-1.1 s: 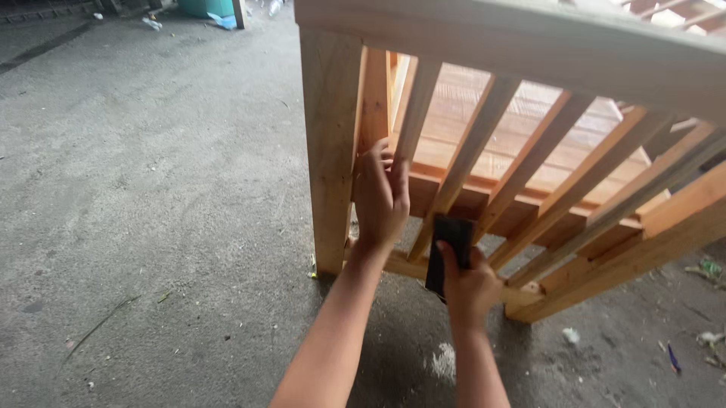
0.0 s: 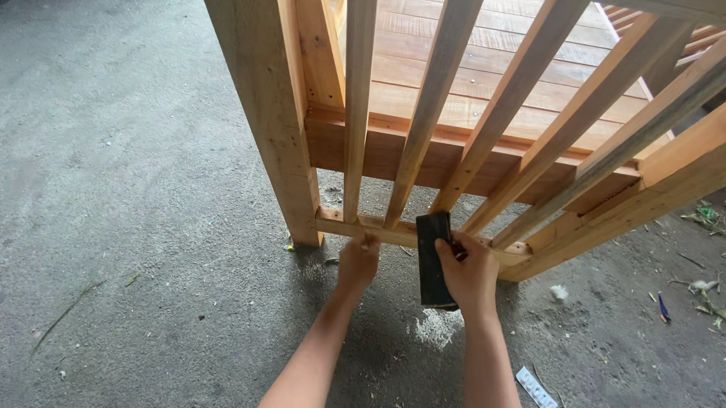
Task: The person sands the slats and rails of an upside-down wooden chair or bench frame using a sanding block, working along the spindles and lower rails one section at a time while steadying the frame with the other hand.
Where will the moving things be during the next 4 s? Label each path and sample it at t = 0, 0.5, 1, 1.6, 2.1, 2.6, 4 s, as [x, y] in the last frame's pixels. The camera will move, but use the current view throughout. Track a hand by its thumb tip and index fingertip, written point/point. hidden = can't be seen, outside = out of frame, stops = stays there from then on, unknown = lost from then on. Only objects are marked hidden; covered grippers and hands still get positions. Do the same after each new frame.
black sandpaper pad: [434, 258] [414, 231] [415, 224] [416, 220] [417, 226] [413, 233] [410, 251]
left hand: [379, 238]/[378, 236] [389, 232]/[392, 235] [399, 241]/[403, 251] [384, 246]/[378, 217] [378, 240]/[382, 220] [382, 242]/[386, 213] [407, 221]/[410, 220]
right hand: [438, 239]/[443, 231] [429, 219]/[447, 217] [388, 281]/[414, 227] [403, 252]/[406, 225] [406, 256]/[403, 230] [407, 252]/[404, 222] [409, 266]/[417, 226]

